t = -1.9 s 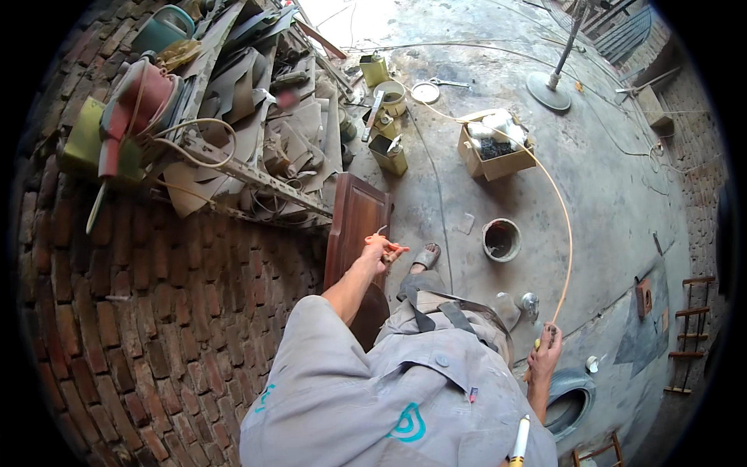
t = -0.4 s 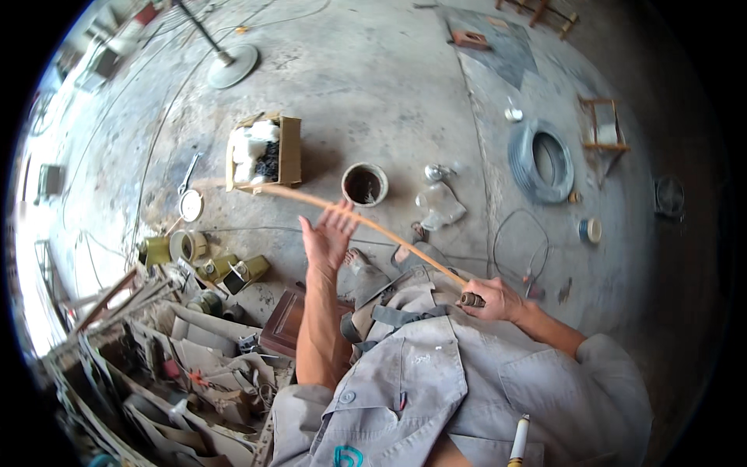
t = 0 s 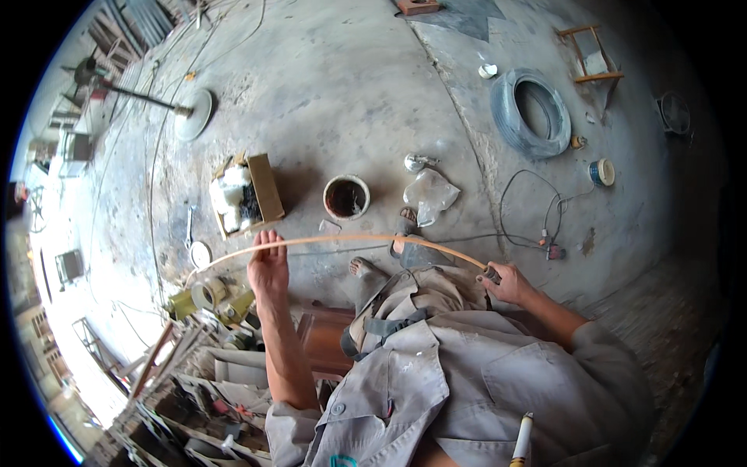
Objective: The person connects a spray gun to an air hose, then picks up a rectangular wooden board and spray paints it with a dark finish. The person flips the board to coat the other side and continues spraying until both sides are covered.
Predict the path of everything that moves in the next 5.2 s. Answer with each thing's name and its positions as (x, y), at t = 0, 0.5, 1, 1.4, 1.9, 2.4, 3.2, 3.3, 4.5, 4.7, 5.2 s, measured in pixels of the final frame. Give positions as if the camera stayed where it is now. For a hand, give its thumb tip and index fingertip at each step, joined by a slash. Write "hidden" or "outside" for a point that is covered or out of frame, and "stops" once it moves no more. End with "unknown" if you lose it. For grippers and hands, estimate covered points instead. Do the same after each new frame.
orange air hose: (350, 238) (366, 169) (332, 182) (318, 163) (296, 224) (241, 189) (252, 25) (248, 27) (414, 110) (422, 114) (509, 115)
metal spray gun with canister: (418, 162) (418, 162) (418, 162) (418, 162) (418, 162) (418, 162) (418, 162) (418, 162) (418, 162) (415, 168) (538, 177)
left hand: (252, 242)/(258, 230) (193, 179)/(195, 178) (200, 117)/(201, 119) (270, 135)/(263, 130) (185, 270)/(189, 267) (114, 117)/(113, 115) outside outside (394, 164)/(394, 167) (411, 176)/(408, 177) (524, 164)/(532, 144)
right hand: (480, 280)/(488, 275) (507, 195)/(499, 196) (501, 188)/(494, 204) (519, 177)/(518, 187) (501, 161)/(499, 169) (495, 166)/(494, 173) (512, 213)/(509, 224) (512, 215)/(508, 225) (426, 181)/(424, 171) (417, 176)/(417, 179) (533, 179)/(527, 187)

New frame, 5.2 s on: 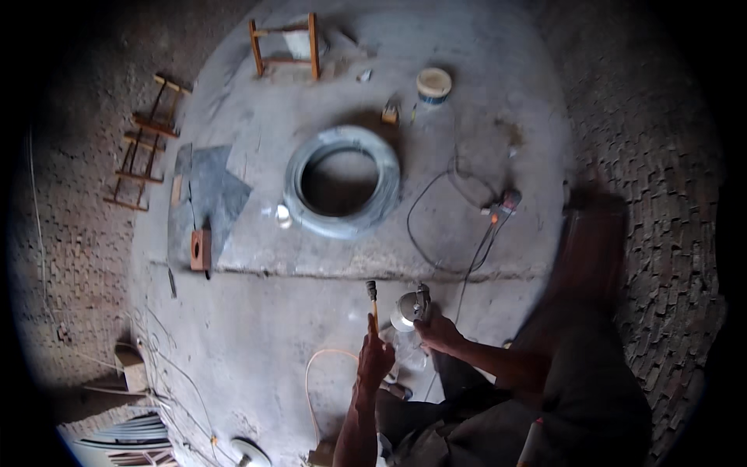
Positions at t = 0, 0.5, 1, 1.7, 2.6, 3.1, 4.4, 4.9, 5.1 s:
orange air hose: (327, 350) (418, 278) hidden hidden (475, 32) (448, 66) (410, 7) outside outside
metal spray gun with canister: (413, 308) (495, 183) (462, 125) (492, 18) outside outside outside outside outside
left hand: (389, 345)/(369, 317) (490, 230)/(486, 182) (466, 143)/(458, 129) (490, 26)/(483, 24) outside outside outside outside outside
right hand: (413, 323)/(420, 320) (482, 203)/(485, 208) (500, 150)/(496, 156) (572, 138)/(573, 144) outside (445, 5)/(440, 6) outside outside outside

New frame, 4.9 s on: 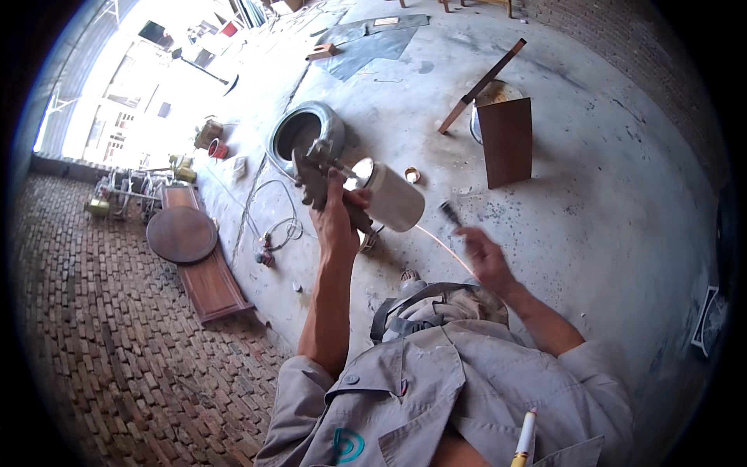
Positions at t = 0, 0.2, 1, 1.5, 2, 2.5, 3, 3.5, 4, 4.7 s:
orange air hose: (438, 241) (423, 256) (326, 242) (337, 233) (402, 233) (413, 188) (454, 194) (452, 209) (430, 262) (437, 255)
metal spray gun with canister: (362, 191) (362, 182) (446, 150) (483, 151) (501, 192) (535, 243) (513, 260) (513, 276) (545, 321) (505, 264)
rectangular wooden board: (507, 141) (507, 141) (507, 141) (507, 141) (507, 141) (507, 141) (507, 141) (509, 143) (475, 172) (368, 258)
left hand: (333, 172)/(343, 179) (331, 158)/(344, 174) (450, 140)/(446, 130) (495, 150)/(467, 110) (516, 214)/(493, 175) (528, 273)/(530, 229) (480, 130)/(477, 116) (485, 130)/(484, 132) (464, 189)/(458, 193) (328, 288)/(330, 294)
right hand: (468, 241)/(460, 230) (431, 264)/(423, 254) (469, 225)/(463, 224) (511, 226)/(509, 259) (498, 243)/(508, 217) (527, 251)/(536, 243) (508, 272)/(518, 264) (516, 278)/(513, 294) (547, 334)/(550, 321) (511, 275)/(507, 265)

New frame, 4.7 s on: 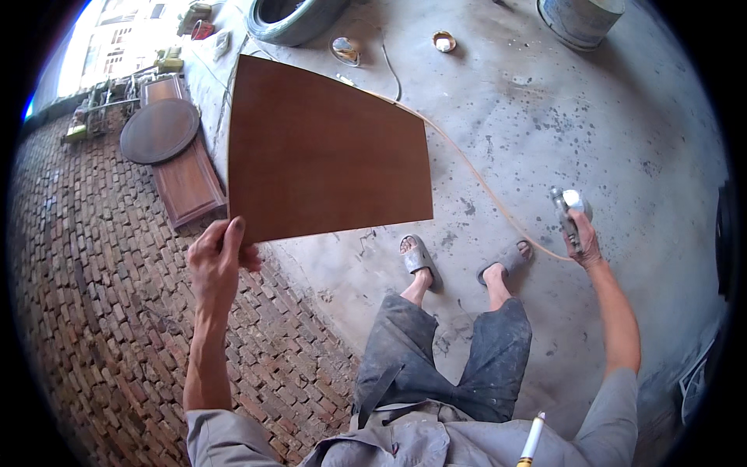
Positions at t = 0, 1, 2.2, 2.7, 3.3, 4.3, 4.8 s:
orange air hose: (467, 161) (455, 119) (402, 138) (413, 125) (431, 135) (415, 121) (411, 130)
metal spray gun with canister: (568, 211) (521, 194) (410, 182) (449, 191) (458, 189) (447, 187) (390, 152)
rectangular wooden board: (327, 158) (388, 167) (390, 155) stops
left hand: (240, 220)/(249, 229) (310, 159)/(312, 164) (341, 135)/(320, 126) (390, 148)/(378, 130) (419, 194)/(424, 178) (399, 190)/(389, 170) (423, 253)/(428, 238)
right hand: (571, 231)/(572, 213) (524, 196)/(526, 186) (407, 178)/(400, 161) (453, 195)/(446, 174) (459, 191)/(457, 170) (447, 186)/(442, 167) (379, 143)/(379, 126)

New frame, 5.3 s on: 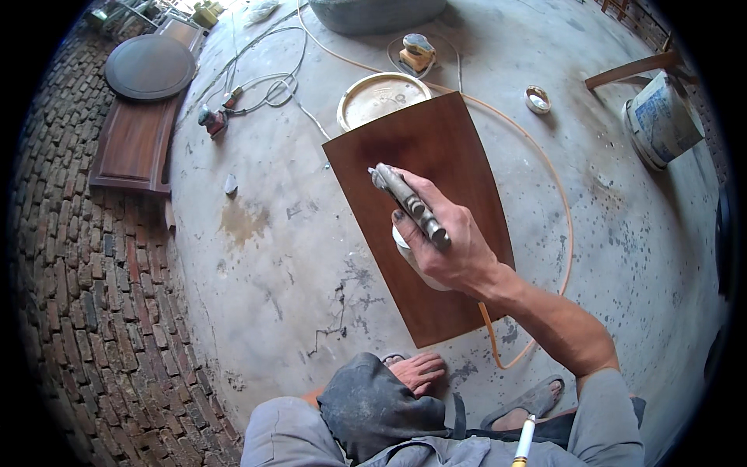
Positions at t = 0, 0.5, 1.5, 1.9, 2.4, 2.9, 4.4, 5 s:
orange air hose: (546, 161) (558, 180) (554, 179) (547, 176) (556, 186) (555, 186) (561, 209) (562, 219)
metal spray gun with canister: (412, 222) (494, 181) (484, 198) (447, 230) (479, 242) (460, 265) (507, 290) (514, 306)
right hand: (405, 214)/(402, 168) (482, 150)/(487, 126) (473, 170)/(480, 139) (440, 211)/(444, 168) (475, 224)/(479, 187) (458, 254)/(458, 213) (501, 289)/(509, 252) (510, 312)/(518, 274)

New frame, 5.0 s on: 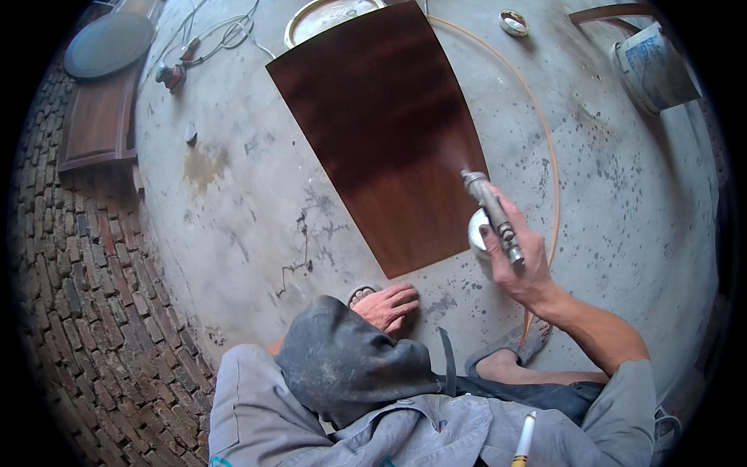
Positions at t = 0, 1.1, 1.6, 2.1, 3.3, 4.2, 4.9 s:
orange air hose: (543, 123) (544, 143) (552, 151) (548, 166) (559, 199) (564, 211) (555, 168)
metal spray gun with canister: (490, 223) (483, 254) (494, 262) (450, 291) (520, 289) (448, 313) (542, 281)
left hand: (400, 320)/(417, 303) (400, 319)/(417, 303) (398, 320)/(415, 303) (398, 322)/(414, 308) (399, 325)/(394, 322) stops
right hand: (486, 231)/(493, 186) (481, 263)/(480, 219) (491, 280)/(488, 230) (449, 310)/(437, 266) (513, 305)/(506, 266) (452, 333)/(429, 295) (539, 289)/(533, 256)

